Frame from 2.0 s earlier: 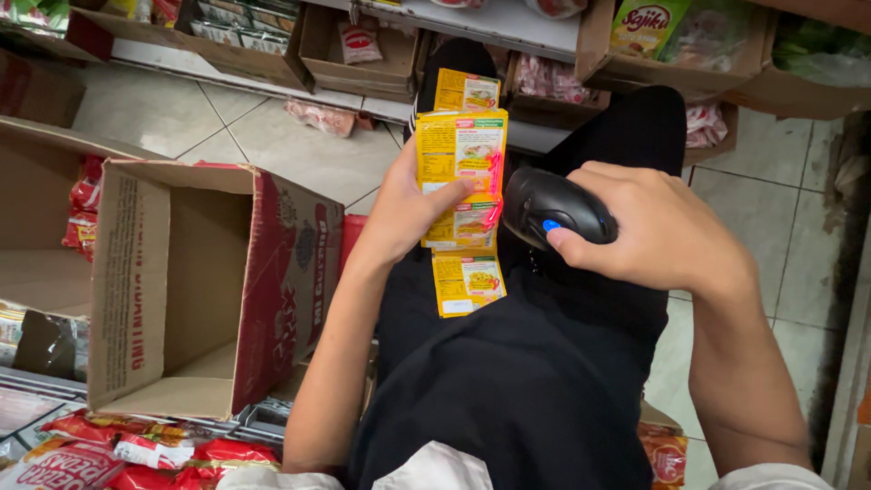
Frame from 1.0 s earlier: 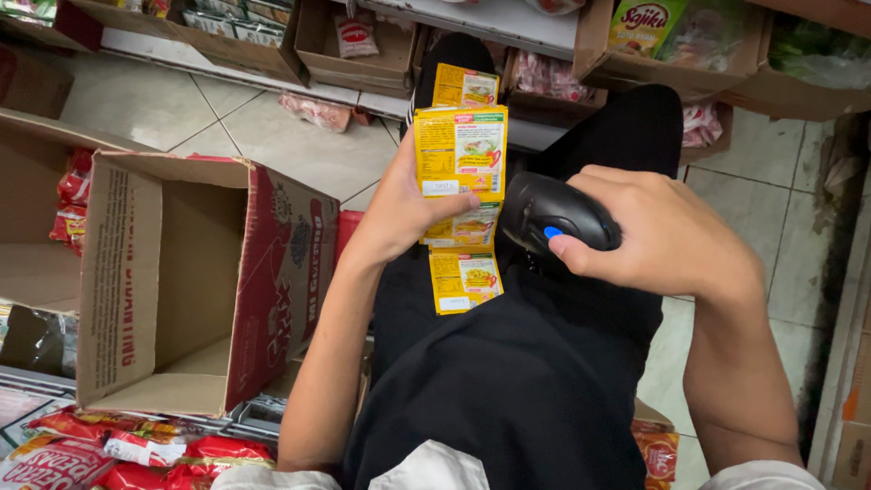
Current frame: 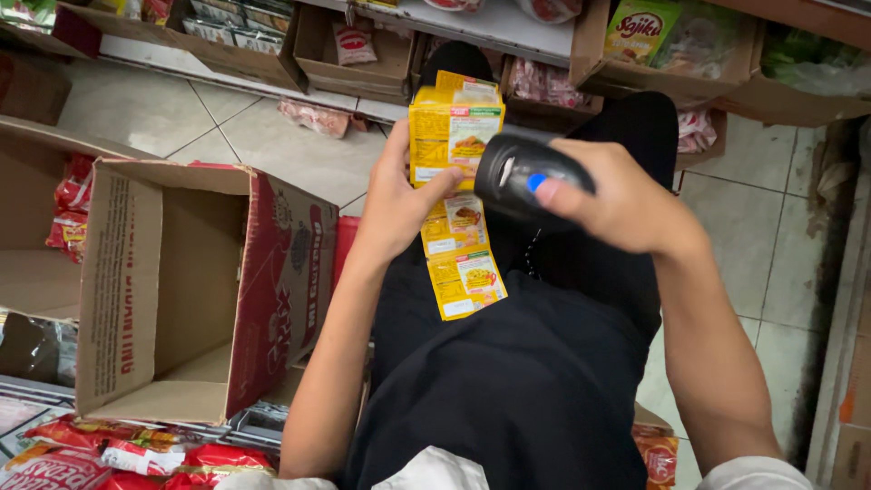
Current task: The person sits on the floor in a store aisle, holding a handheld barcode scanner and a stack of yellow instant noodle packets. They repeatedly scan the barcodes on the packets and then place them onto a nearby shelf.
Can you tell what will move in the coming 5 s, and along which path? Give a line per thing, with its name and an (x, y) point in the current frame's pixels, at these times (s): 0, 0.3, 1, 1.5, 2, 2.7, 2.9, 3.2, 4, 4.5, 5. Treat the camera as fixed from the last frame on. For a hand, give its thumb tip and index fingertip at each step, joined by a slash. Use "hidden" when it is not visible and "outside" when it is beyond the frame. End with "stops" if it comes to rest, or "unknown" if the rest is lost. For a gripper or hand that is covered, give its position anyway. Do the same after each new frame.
black handheld barcode scanner: (531, 178) (505, 204) (535, 199) (515, 211) (514, 187) (507, 214) (518, 208) (532, 207) (503, 228) (498, 210) (502, 195)
strip of yellow seasoning packets: (453, 188) (449, 187) (454, 189) (451, 187) (444, 181) (447, 181) (450, 181) (449, 181) (450, 172) (446, 162) (443, 164)
left hand: (457, 173)/(442, 124) (462, 163)/(444, 120) (458, 159)/(440, 118) (460, 169)/(438, 107) (454, 187)/(449, 150) (458, 180)/(443, 122) (460, 184)/(441, 117) (462, 183)/(442, 118) (456, 173)/(443, 119) (443, 202)/(437, 133) (450, 187)/(443, 135)
right hand: (539, 196)/(539, 182) (509, 238)/(520, 196) (537, 235)/(555, 194) (528, 228)/(504, 191) (529, 204)/(502, 167) (509, 245)/(519, 209) (520, 240)/(532, 205) (532, 238)/(544, 201) (512, 254)/(499, 213) (514, 217)/(492, 203) (507, 220)/(510, 195)

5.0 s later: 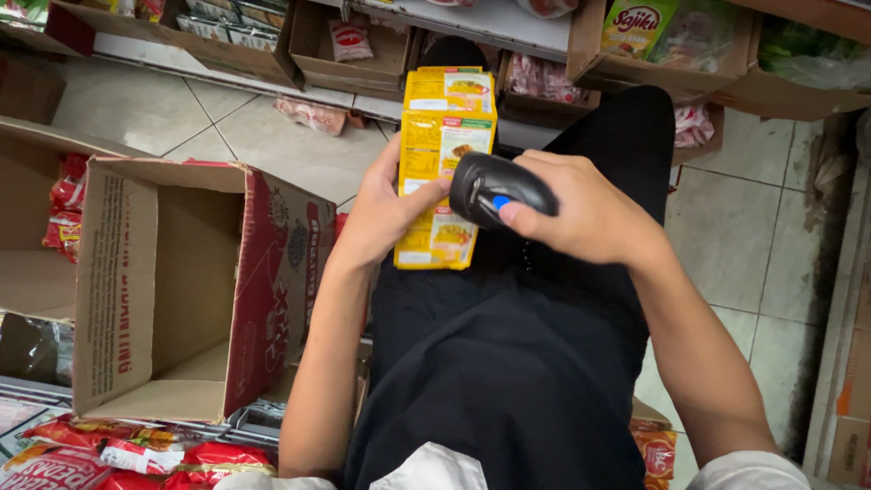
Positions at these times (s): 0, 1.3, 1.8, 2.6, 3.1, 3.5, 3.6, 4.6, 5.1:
black handheld barcode scanner: (501, 192) (507, 213) (517, 173) (525, 210) (546, 207) (539, 175) (540, 172) hidden hidden
strip of yellow seasoning packets: (441, 161) (444, 145) (447, 132) (455, 134) (455, 134) (453, 135) (453, 135) (471, 141) (473, 71)
left hand: (448, 184)/(441, 132) (448, 164)/(438, 124) (459, 184)/(452, 134) (458, 180)/(443, 126) (457, 176)/(443, 125) (466, 191)/(455, 148) (464, 198)/(456, 156) (454, 34)/(489, 69) (459, 91)/(462, 66)
right hand: (505, 216)/(509, 191) (521, 220)/(499, 206) (539, 175)/(514, 183) (522, 250)/(532, 211) (541, 246)/(556, 209) (555, 169)/(524, 208) (561, 166)/(526, 204) (659, 50)/(547, 85) outside

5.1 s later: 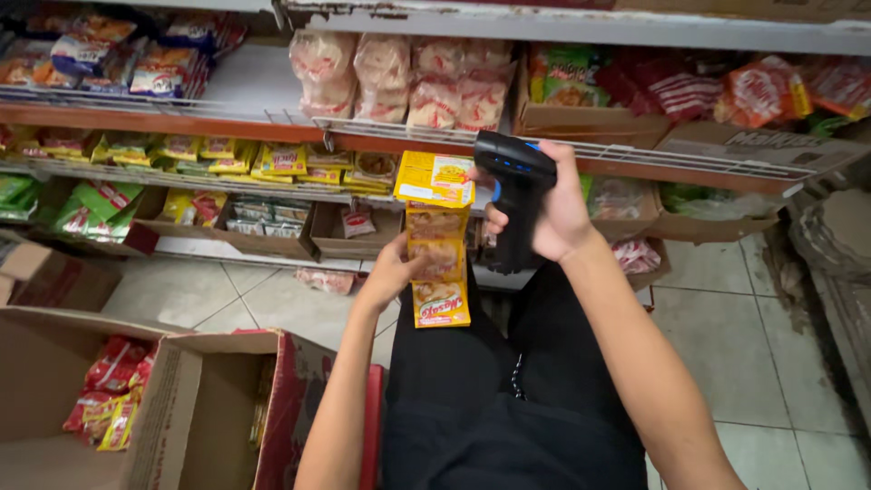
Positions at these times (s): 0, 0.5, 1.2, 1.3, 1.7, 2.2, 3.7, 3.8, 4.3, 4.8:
black handheld barcode scanner: (516, 191) (520, 171) (535, 62) (534, 66) (536, 68) (562, 65) stops
strip of yellow seasoning packets: (437, 238) (436, 242) (443, 214) (443, 215) (441, 216) (444, 219) (483, 110) (490, 107) (517, 152) (521, 249)
left hand: (431, 251)/(432, 234) (421, 193)/(432, 183) (444, 173)/(443, 127) (445, 173)/(444, 128) (444, 171)/(443, 131) (424, 165)/(428, 132) outside outside (506, 50)/(522, 58) (520, 200)/(527, 203)
right hand: (551, 140)/(483, 156) (524, 144)/(491, 174) (505, 97)/(542, 58) (504, 99)/(541, 57) (510, 95)/(542, 62) (488, 231)/(457, 231) outside outside (569, 71)/(552, 61) (540, 216)/(544, 205)

